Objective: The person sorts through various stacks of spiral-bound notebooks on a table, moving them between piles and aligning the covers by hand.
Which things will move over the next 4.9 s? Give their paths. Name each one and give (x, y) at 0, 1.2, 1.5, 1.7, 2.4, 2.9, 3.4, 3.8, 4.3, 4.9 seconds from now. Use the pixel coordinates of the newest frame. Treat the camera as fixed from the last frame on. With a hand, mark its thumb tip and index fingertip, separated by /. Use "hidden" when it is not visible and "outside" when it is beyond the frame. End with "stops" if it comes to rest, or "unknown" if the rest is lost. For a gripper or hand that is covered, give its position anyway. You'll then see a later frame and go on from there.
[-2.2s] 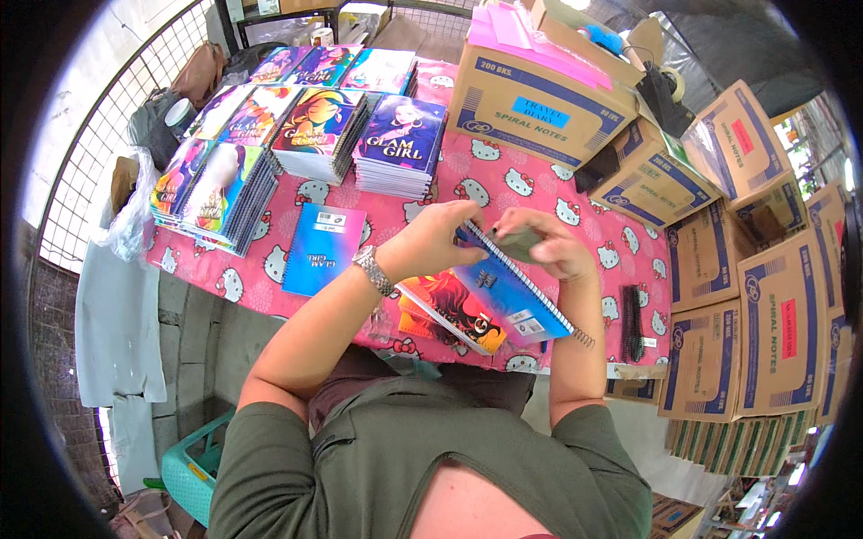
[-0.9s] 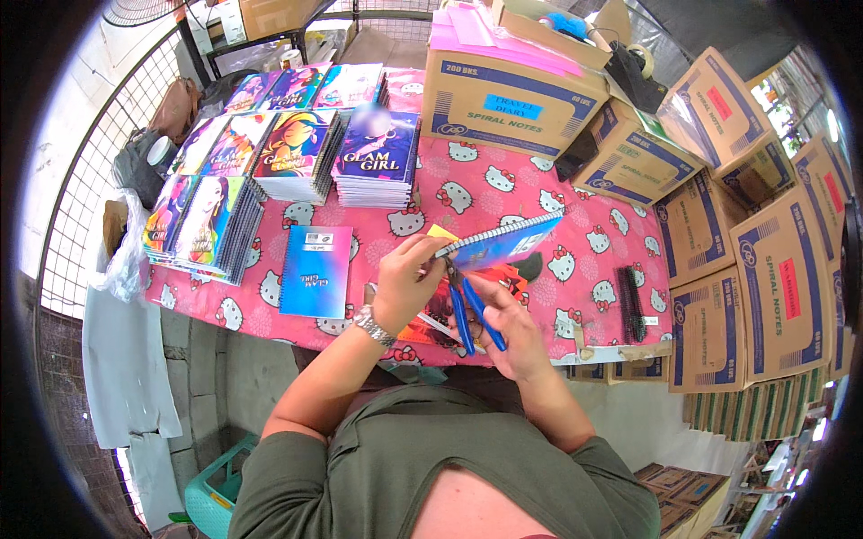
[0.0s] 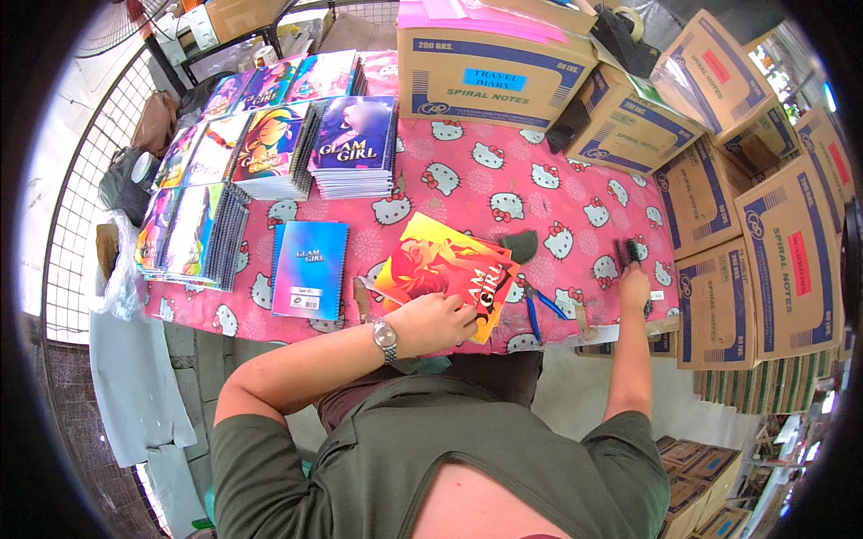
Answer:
blue-backed spiral notebook: (452, 272) (439, 249) (445, 250) (444, 248) (436, 251) (453, 256) (459, 255) (463, 268) (458, 279) (472, 284)
dark green grip pad: (519, 245) (519, 245) (519, 245) (519, 245) (549, 245) (546, 299) (500, 263) (493, 258) (516, 255) (504, 237)
black spiral coil: hidden (545, 309) (549, 313) (548, 318) hidden hidden (571, 350) (549, 349) (537, 318) (516, 302)
left hand: (452, 335)/(465, 323) (501, 298)/(504, 277) (503, 296)/(519, 284) (499, 300)/(514, 289) (491, 303)/(489, 276) (495, 313)/(496, 279) (468, 278)/(464, 249) (459, 270)/(459, 242) (432, 251)/(432, 224) (446, 256)/(444, 234)
right hand: (628, 270)/(634, 266) (534, 306)/(530, 288) (534, 309)/(541, 281) (538, 304)/(538, 281) (539, 262)/(530, 238) (563, 318)/(525, 285) (567, 295)/(519, 262) (537, 284)/(498, 251) (499, 270)/(467, 237) (506, 253)/(463, 230)

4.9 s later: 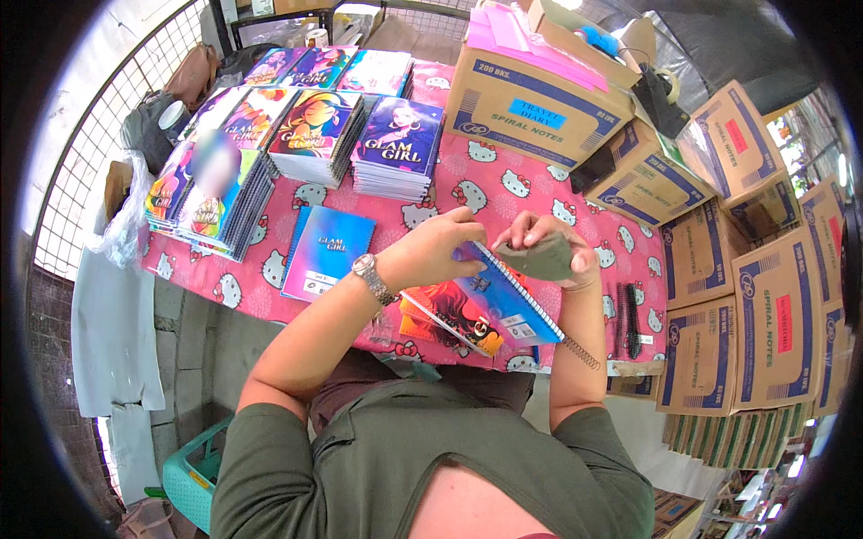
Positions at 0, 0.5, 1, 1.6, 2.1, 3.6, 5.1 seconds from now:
blue-backed spiral notebook: (506, 295) (504, 291) (508, 262) (512, 237) (505, 244) (330, 250) (330, 250)
blue-backed spiral notebook: (452, 310) (452, 310) (452, 310) (452, 310) (452, 310) (488, 258) (496, 251)
blue-handled pliers: (537, 353) (537, 353) (537, 353) (477, 287) (479, 307) (539, 335) (539, 335)
dark green grip pad: (539, 257) (507, 243) (528, 259) (546, 274) stops
black spiral coil: (542, 317) (525, 296) (510, 241) (512, 221) (509, 233) hidden hidden
black spiral coil: hidden hidden hidden hidden hidden (558, 326) (558, 367)
left hand: (477, 267)/(478, 246) (480, 266)/(479, 233) (475, 244)/(468, 228) (463, 244)/(464, 230) (436, 248)/(440, 233) (509, 293)/(515, 277) (520, 306)/(533, 298)
right hand: (541, 272)/(504, 244) (530, 255)/(498, 231) (536, 288)/(551, 271) (471, 311)/(494, 265) (494, 305)/(483, 278) (551, 306)/(549, 289) (546, 287)/(546, 265)

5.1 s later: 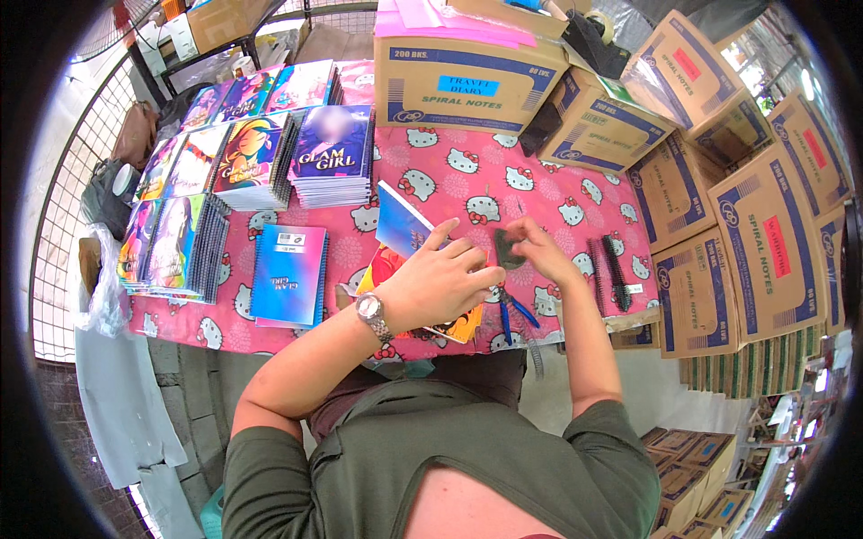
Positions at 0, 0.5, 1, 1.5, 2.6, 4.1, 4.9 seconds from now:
blue-backed spiral notebook: (425, 243) (427, 244) (436, 246) (450, 257) (462, 254) (461, 285) (459, 250)
dark green grip pad: (510, 248) (506, 282) (487, 267) (512, 259) (482, 226) (459, 234) hidden
black spiral coil: (531, 344) (526, 340) (538, 347) (536, 322) (513, 263) (488, 280) (464, 226)
left hand: (478, 289)/(489, 278) (466, 297)/(461, 261) (459, 290)/(460, 253) (444, 268)/(444, 240) (427, 240)/(424, 220) (433, 264)/(422, 239) (417, 242)/(409, 230)
right hand: (510, 261)/(504, 239) (528, 291)/(489, 270) (529, 276)/(491, 264) (499, 257)/(475, 243) (513, 219)/(461, 211) (467, 243)/(437, 235) (501, 317)/(515, 294)

